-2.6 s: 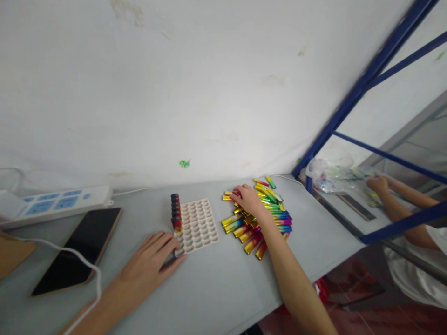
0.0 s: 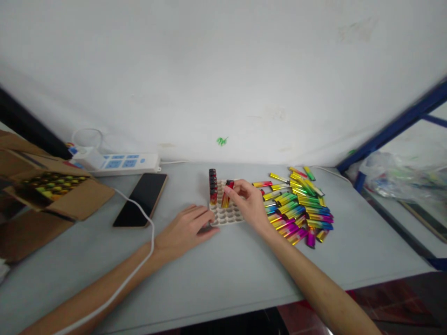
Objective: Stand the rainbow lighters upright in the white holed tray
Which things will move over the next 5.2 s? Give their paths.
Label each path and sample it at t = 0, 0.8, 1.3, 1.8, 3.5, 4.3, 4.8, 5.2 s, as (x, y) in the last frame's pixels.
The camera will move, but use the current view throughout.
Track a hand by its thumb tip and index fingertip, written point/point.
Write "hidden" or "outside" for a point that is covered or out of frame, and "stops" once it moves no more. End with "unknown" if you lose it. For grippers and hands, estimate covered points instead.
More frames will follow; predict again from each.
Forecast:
red and gold lighter: (227, 194) (212, 197) (213, 199) (213, 199) (213, 199) (213, 199) (213, 199) hidden
red and gold lighter: (262, 184) (262, 184) (259, 183) (259, 175) (252, 180) (221, 203) (215, 202) (213, 203)
left hand: (216, 226)/(211, 226) (215, 223)/(211, 228) (216, 223)/(210, 228) (216, 222)/(211, 228) (215, 224)/(211, 227) (219, 227)/(201, 230) stops
right hand: (225, 188)/(229, 194) (208, 204)/(215, 205) (254, 182)/(254, 179) (258, 175)/(256, 175) (243, 176)/(242, 187) (216, 207)/(220, 209) (209, 209)/(217, 204) (249, 181)/(254, 184)

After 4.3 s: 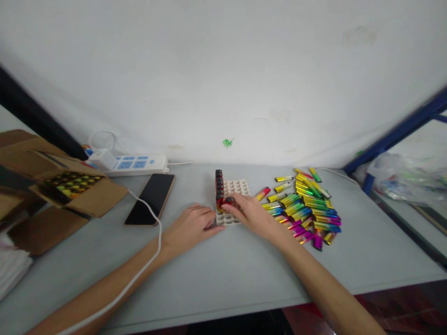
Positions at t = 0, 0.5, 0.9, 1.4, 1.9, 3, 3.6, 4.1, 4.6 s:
red and gold lighter: (263, 194) (263, 194) (261, 194) (253, 181) (265, 183) (234, 205) (219, 206) stops
right hand: (223, 207)/(226, 209) (215, 209)/(223, 204) (255, 182)/(260, 185) (247, 182)/(247, 183) (249, 175)/(257, 195) (232, 198)/(239, 209) (217, 213)/(221, 209) (253, 183)/(256, 189) (301, 172)/(301, 172)

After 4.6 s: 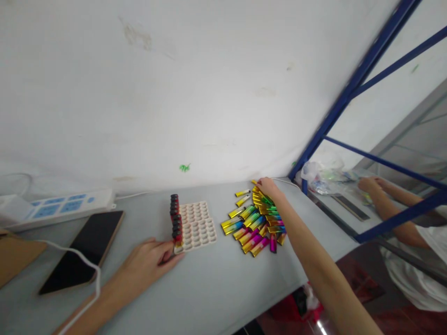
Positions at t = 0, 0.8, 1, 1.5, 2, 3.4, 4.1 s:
red and gold lighter: (257, 183) (222, 187) (211, 199) (211, 208) (206, 208) (174, 243) (174, 243)
left hand: (181, 252)/(163, 264) (181, 254)/(165, 265) (181, 255)/(165, 266) (181, 254)/(165, 265) (181, 255)/(165, 265) (180, 256)/(162, 264) (179, 255)/(174, 236)
right hand: (258, 186)/(258, 186) (220, 179)/(220, 186) (209, 191)/(207, 201) (201, 203)/(208, 218) (199, 205)/(202, 216) (185, 254)/(191, 238) (207, 247)/(203, 217)

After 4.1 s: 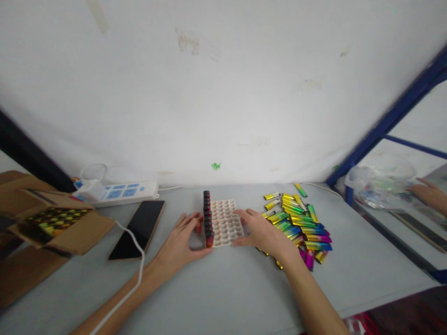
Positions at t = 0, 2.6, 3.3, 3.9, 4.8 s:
gold and silver lighter: (271, 195) hidden (272, 195) (270, 195) (256, 204)
right hand: (235, 246)/(232, 215) (264, 192)/(263, 194) (276, 196)/(272, 196) (268, 199)/(269, 196) (253, 195)/(249, 201)

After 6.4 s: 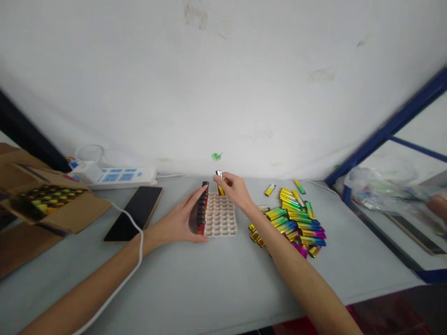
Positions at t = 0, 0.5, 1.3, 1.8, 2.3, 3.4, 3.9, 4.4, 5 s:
gold and silver lighter: (220, 183) (211, 187) (213, 190) (214, 189) (216, 190) (218, 187) stops
gold and silver lighter: (263, 208) (263, 208) (263, 208) (263, 208) (263, 208) (263, 208) (263, 208) (262, 199) (260, 189)
left hand: (207, 240)/(206, 185) (206, 236)/(206, 186) (205, 236)/(205, 184) (200, 234)/(199, 182) (197, 229)/(198, 184) (197, 229)/(198, 189) (201, 229)/(199, 192) unknown
right hand: (214, 176)/(218, 186) (209, 189)/(212, 192) (212, 193)/(214, 195) (214, 194)/(213, 194) (215, 196)/(214, 193) (243, 190)/(240, 187) (217, 207)/(219, 190) (237, 198)/(236, 189) (255, 192)/(256, 189)

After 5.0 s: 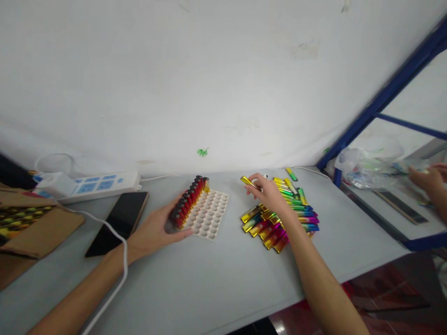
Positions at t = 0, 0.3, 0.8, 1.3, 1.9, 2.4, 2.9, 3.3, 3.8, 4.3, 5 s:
gold and silver lighter: (249, 183) (244, 187) (241, 189) (246, 187) (239, 191) (238, 193) (233, 196) (230, 197) (223, 202) (206, 188) (204, 191)
left hand: (192, 230)/(189, 193) (194, 221)/(187, 191) (200, 194)/(181, 198) (198, 197)/(185, 195) (199, 197)/(186, 194) (173, 186)/(181, 188) (170, 198)/(181, 193) (173, 197)/(182, 193) (174, 200)/(186, 195) (181, 205)/(189, 195) (183, 205)/(190, 198)
right hand: (245, 187)/(246, 184) (237, 185)/(240, 186) (235, 184)/(236, 189) (238, 181)/(238, 184) (229, 188)/(233, 193) (232, 181)/(228, 191) unknown

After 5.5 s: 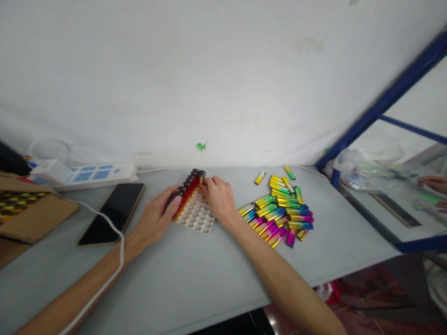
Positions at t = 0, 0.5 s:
left hand: (181, 198)/(184, 191) (196, 215)/(190, 194)
right hand: (201, 187)/(204, 185) (253, 173)/(256, 174)

